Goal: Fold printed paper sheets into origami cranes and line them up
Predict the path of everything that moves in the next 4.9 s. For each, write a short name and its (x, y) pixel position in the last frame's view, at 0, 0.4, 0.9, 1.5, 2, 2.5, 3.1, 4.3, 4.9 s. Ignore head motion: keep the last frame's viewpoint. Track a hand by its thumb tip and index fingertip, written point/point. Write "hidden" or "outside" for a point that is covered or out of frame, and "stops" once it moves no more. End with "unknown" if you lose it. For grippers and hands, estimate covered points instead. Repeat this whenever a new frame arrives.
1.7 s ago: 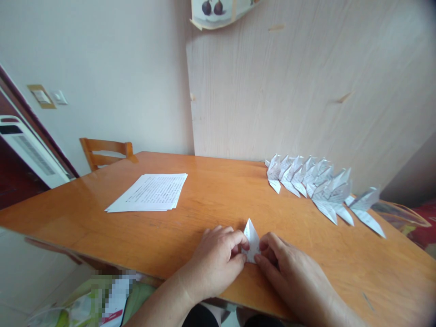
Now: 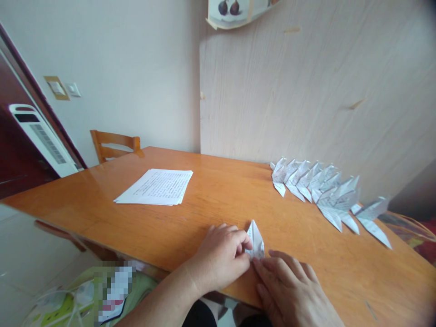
partly folded white paper crane: (255, 241) (255, 242) (256, 243) (255, 240) (254, 239) (254, 240) (255, 241) (255, 243) (256, 226)
left hand: (243, 256)/(252, 253) (243, 256)/(251, 253) (244, 256)/(251, 253) (241, 248)/(252, 253) (242, 248)/(252, 253) (243, 251)/(251, 254) (248, 255)/(251, 255) (247, 257)/(251, 252) (249, 239)/(247, 240)
right hand: (263, 284)/(253, 264) (267, 289)/(258, 265) (269, 290)/(261, 267) (260, 283)/(246, 266) (247, 277)/(245, 279) (256, 281)/(246, 271) (261, 288)/(256, 266) (273, 267)/(259, 263) (266, 242)/(253, 234)

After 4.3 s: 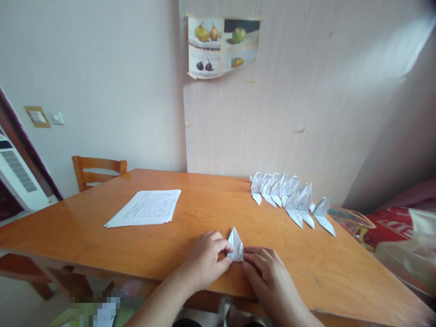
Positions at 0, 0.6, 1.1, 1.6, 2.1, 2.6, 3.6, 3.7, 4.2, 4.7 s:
partly folded white paper crane: (236, 246) (235, 231) (238, 195) (246, 197) (246, 196) (244, 199) (246, 205) (246, 205) (247, 205) (243, 203)
left hand: (230, 259)/(234, 255) (231, 244)/(230, 245) (237, 205)/(237, 204) (245, 207)/(242, 208) (246, 204)/(243, 212) (243, 204)/(241, 209) (245, 206)/(241, 212) (245, 207)/(241, 212) (246, 207)/(242, 211) (241, 204)/(238, 209)
right hand: (249, 262)/(239, 262) (240, 241)/(232, 238) (244, 206)/(238, 210) (247, 202)/(242, 211) (249, 203)/(250, 215) (246, 206)/(248, 218) (251, 204)/(252, 215) (251, 203)/(252, 215) (252, 203)/(254, 215) (246, 209)/(247, 220)

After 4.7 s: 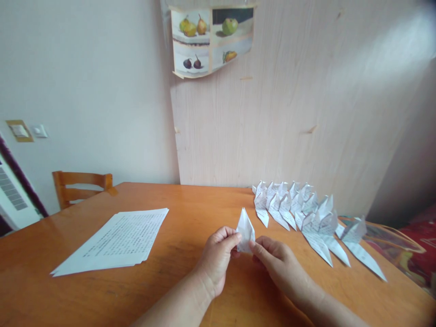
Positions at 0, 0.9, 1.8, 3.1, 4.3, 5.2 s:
partly folded white paper crane: (245, 233) (249, 225) (250, 226) (245, 233) (244, 238) (245, 242)
left hand: (243, 236)/(239, 243) (249, 240)/(249, 248) (250, 241)/(248, 250) (246, 235)/(243, 236) (244, 234)/(240, 232) (242, 229)/(240, 228)
right hand: (250, 242)/(252, 258) (254, 238)/(256, 255) (252, 242)/(254, 259) (252, 253)/(262, 266) (249, 250)/(254, 265) (243, 258)/(250, 275)

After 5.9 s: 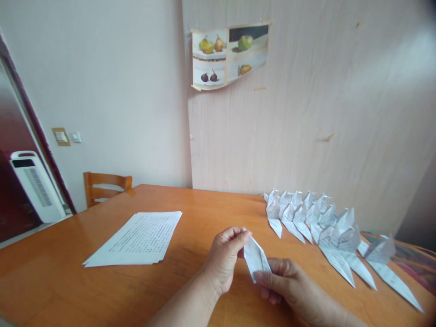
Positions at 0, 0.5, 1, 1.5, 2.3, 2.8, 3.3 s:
partly folded white paper crane: (256, 257) (255, 257) (254, 253) (254, 254) (255, 251) (256, 251) (257, 247)
left hand: (251, 231)/(249, 242) (248, 229)/(249, 242) (273, 260)/(268, 264) (274, 261)/(268, 270) (233, 217)/(234, 234) unknown
right hand: (256, 274)/(265, 292) (256, 274)/(264, 292) (256, 272)/(260, 287) (256, 273)/(261, 288) (257, 266)/(263, 282) (257, 269)/(262, 279) (259, 264)/(263, 274)

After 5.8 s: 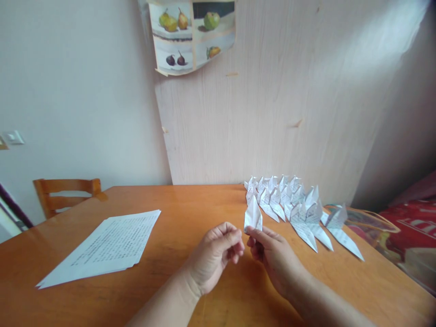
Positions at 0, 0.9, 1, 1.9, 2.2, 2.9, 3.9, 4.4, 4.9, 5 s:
partly folded white paper crane: (253, 216) (239, 227) (238, 228) (232, 235) (231, 237) (227, 245) (235, 220) (236, 220) (241, 226) (242, 227)
left hand: (241, 233)/(240, 242) (232, 231)/(231, 235) (230, 230)/(229, 235) (241, 234)/(242, 242) (239, 232)/(240, 240) (217, 212)/(225, 217) (234, 227)/(233, 235) (236, 234)/(234, 233) (238, 241)/(236, 239) (238, 239)/(237, 238)
right hand: (249, 228)/(250, 242) (236, 241)/(239, 256) (235, 243)/(238, 258) (231, 251)/(234, 267) (231, 252)/(234, 268) (228, 261)/(237, 277) (242, 233)/(244, 249) (244, 233)/(244, 246) (249, 228)/(252, 243) (248, 228)/(251, 241)

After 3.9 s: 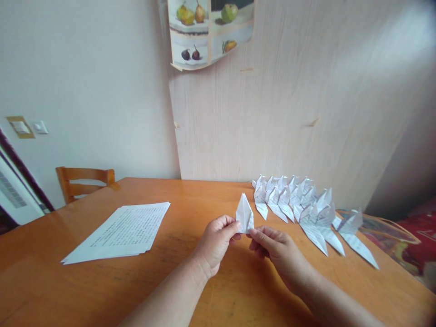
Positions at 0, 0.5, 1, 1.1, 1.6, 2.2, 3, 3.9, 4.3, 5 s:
partly folded white paper crane: (245, 216) (245, 217) (250, 222) (251, 223) (251, 219) (259, 226) (250, 222) (249, 228) stops
left hand: (243, 223)/(241, 231) (245, 230)/(243, 229) (247, 237)/(244, 235) (247, 235)/(245, 234) (244, 226)/(245, 225) (252, 230)/(255, 235) (239, 221)/(248, 224) (241, 228)/(245, 227) (242, 229)/(246, 228) (240, 226)/(248, 228)
right hand: (251, 230)/(252, 245) (253, 229)/(253, 243) (258, 225)/(260, 240) (258, 225)/(259, 238) (257, 226)/(257, 235) (257, 225)/(255, 232) (265, 222)/(255, 221) (253, 234)/(248, 228) (254, 231)/(249, 229) (259, 225)/(250, 230)

